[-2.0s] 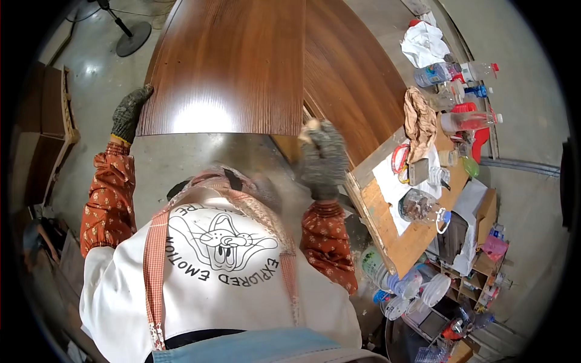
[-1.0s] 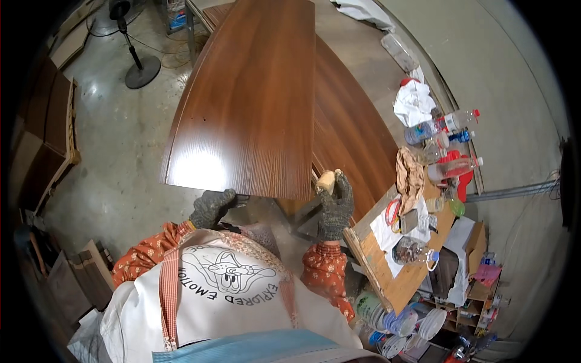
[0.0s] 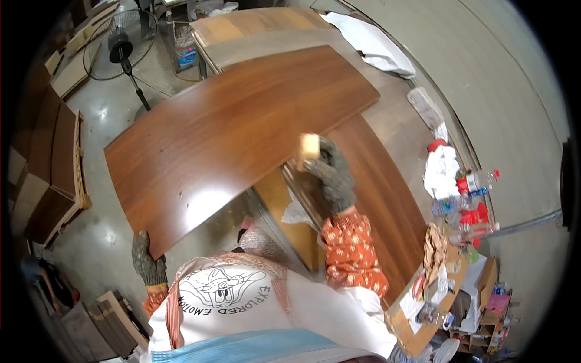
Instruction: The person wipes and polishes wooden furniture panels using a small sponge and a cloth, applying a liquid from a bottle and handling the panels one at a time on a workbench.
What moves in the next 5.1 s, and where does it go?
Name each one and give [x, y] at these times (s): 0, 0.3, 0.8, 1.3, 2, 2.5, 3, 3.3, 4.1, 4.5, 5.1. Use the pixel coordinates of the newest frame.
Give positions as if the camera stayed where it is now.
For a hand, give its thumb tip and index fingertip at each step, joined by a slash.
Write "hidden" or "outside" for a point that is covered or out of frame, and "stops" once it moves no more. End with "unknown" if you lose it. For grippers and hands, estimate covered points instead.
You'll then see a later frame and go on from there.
brown wood-grain panel: [241, 132] [247, 129] [261, 128] [292, 149] [312, 152] [332, 170] [338, 161] [332, 161] [327, 164] [319, 162] [333, 187]
small yellow sponge: [310, 148] [235, 74] [295, 60] [372, 122] [361, 125] [259, 100] [221, 83] [220, 78] [233, 93] [291, 168] [319, 189]
left hand: [143, 237]/[143, 231] [107, 204]/[110, 197] [116, 114]/[120, 110] [194, 67]/[195, 67] [224, 74]/[233, 71] [250, 86]/[261, 91] [258, 84]/[251, 89] [254, 77]/[254, 81] [254, 76]/[244, 75] [254, 73]/[244, 71] [296, 121]/[314, 115]
right hand: [307, 160]/[310, 143] [234, 79]/[241, 72] [289, 60]/[301, 63] [365, 119]/[373, 125] [353, 120]/[363, 127] [248, 98]/[271, 102] [215, 92]/[230, 76] [212, 88]/[227, 73] [223, 98]/[245, 94] [279, 159]/[299, 169] [307, 181]/[321, 190]

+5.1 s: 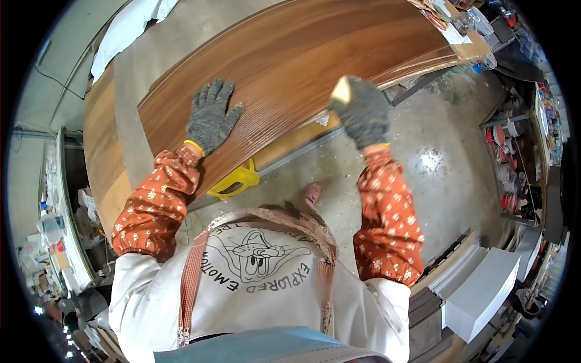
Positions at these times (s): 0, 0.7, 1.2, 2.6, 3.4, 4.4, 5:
small yellow sponge: [341, 90] [317, 109] [383, 71] [437, 50] outside hidden hidden
peach-colored cloth: [427, 7] [427, 7] [427, 7] [427, 7] [427, 7] outside [400, 16]
left hand: [239, 107]/[231, 83] [226, 116]/[220, 91] [221, 122]/[216, 96] [334, 0]/outside [342, 3]/outside [422, 55]/[411, 38] [398, 10]/outside
right hand: [331, 102]/[342, 88] [323, 113]/[329, 90] [382, 76]/[390, 62] [446, 53]/[440, 37] outside outside [411, 24]/[395, 0]

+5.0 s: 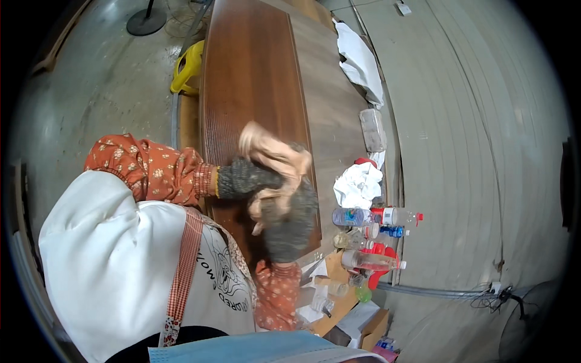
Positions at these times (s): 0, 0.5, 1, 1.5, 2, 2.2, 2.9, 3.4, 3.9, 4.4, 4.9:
peach-colored cloth: [275, 168] [233, 132] [226, 28] [181, 19] [77, 179] [70, 193] [116, 146] [158, 28] [214, 36] [213, 40] [217, 130]
small clear bottle with white cap: [354, 238] [354, 238] [354, 238] [354, 238] [347, 254] [355, 246] [224, 88] [227, 85] [285, 203] [276, 215] [286, 244]
left hand: [282, 160]/[300, 146] [227, 178]/[245, 157] [215, 32]/[226, 17] [182, 24]/[179, 10] [91, 174]/[90, 169] [88, 187]/[86, 183] [110, 155]/[114, 142] [139, 39]/[149, 26] [217, 53]/[237, 41] [200, 66]/[226, 52] [193, 166]/[222, 165]
right hand: [268, 200]/[298, 181] [284, 192]/[297, 187] [298, 218]/[309, 221] [325, 233]/[333, 247] [338, 246]/[345, 247] [343, 235]/[350, 236] [236, 115]/[241, 84] [231, 119]/[247, 92] [269, 200]/[302, 214] [262, 216]/[293, 235] [278, 245]/[287, 253]

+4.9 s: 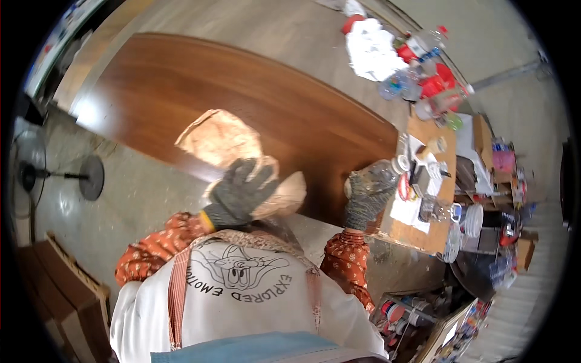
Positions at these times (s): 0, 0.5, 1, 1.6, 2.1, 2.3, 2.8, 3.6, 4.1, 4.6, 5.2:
peach-colored cloth: [238, 159] [246, 148] [371, 163] [240, 67] [231, 76] [253, 64] [138, 41] [192, 37] [112, 69] [80, 131] [136, 120]
small clear bottle with white cap: [377, 176] [433, 147] [409, 114] stops
left hand: [258, 198]/[275, 177] [266, 187]/[268, 156] [375, 218]/[382, 209] [264, 96]/[272, 75] [269, 101]/[269, 75] [282, 91]/[282, 70] [163, 34]/[154, 30] [202, 57]/[207, 41] [112, 86]/[107, 72] [78, 143]/[84, 137] [158, 133]/[135, 120]
right hand: [370, 171]/[382, 170] [408, 142]/[432, 140] [404, 125]/[418, 116] [380, 130]/[400, 120] [322, 119]/[331, 97] [298, 118]/[309, 98] [312, 126]/[322, 106] [314, 124]/[325, 108] [316, 123]/[326, 107] [315, 120]/[328, 106] [279, 127]/[295, 113]

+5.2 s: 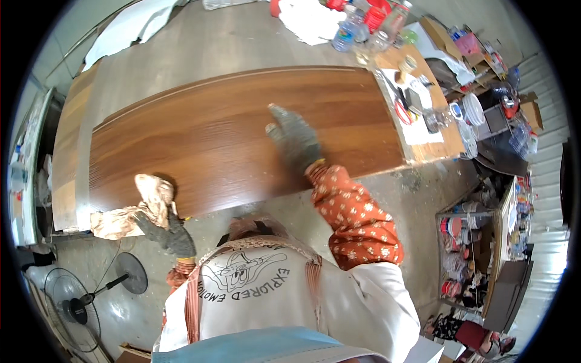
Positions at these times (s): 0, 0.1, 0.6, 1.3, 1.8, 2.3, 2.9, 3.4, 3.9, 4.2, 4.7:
brown wood-grain panel: [245, 136] [245, 136] [245, 136] [245, 136] [263, 141] [280, 199] [333, 126] [292, 60] [286, 125] [294, 128] [294, 128]
peach-colored cloth: [138, 209] [136, 209] [242, 228] [379, 234] [359, 225] [384, 228] [372, 219] [355, 247] [350, 251] [341, 236] [301, 170]
left hand: [165, 205]/[137, 209] [163, 208]/[136, 209] [232, 210]/[215, 179] [199, 185]/[219, 155] [216, 204]/[230, 173] [216, 265]/[233, 231] [99, 68]/[121, 30] outside [214, 48]/[205, 48] [207, 38]/[196, 36] [264, 99]/[262, 86]
right hand: [271, 131]/[276, 109] [263, 159]/[265, 133] [261, 199]/[268, 160] [381, 248]/[383, 241] [378, 231]/[377, 220] [400, 228]/[387, 212] [392, 222]/[382, 206] [370, 257]/[369, 240] [361, 257]/[370, 246] [344, 253]/[367, 219] [270, 175]/[276, 158]

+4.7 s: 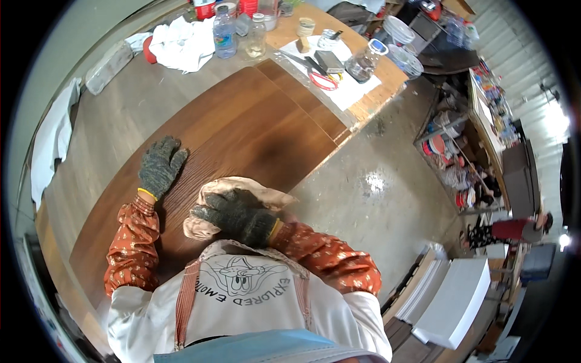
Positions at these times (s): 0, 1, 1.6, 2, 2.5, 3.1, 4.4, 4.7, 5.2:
peach-colored cloth: [236, 204] [248, 144] [240, 150] [244, 109] [238, 140] [197, 179] [238, 172] [232, 170] [210, 170]
left hand: [180, 154]/[173, 144] [206, 193]/[176, 183] [243, 177]/[224, 171] [201, 174]/[171, 165] [221, 162]/[207, 141] [190, 195]/[178, 175] [263, 174]/[260, 146] [251, 173]/[248, 146] [237, 164]/[221, 148]
right hand: [214, 224]/[209, 209] [278, 166]/[251, 143] [280, 140]/[273, 133] [297, 93]/[293, 84] [288, 123]/[280, 111] [219, 169]/[213, 135] [297, 126]/[299, 105] [267, 77]/[275, 53] [239, 45]/[252, 26]

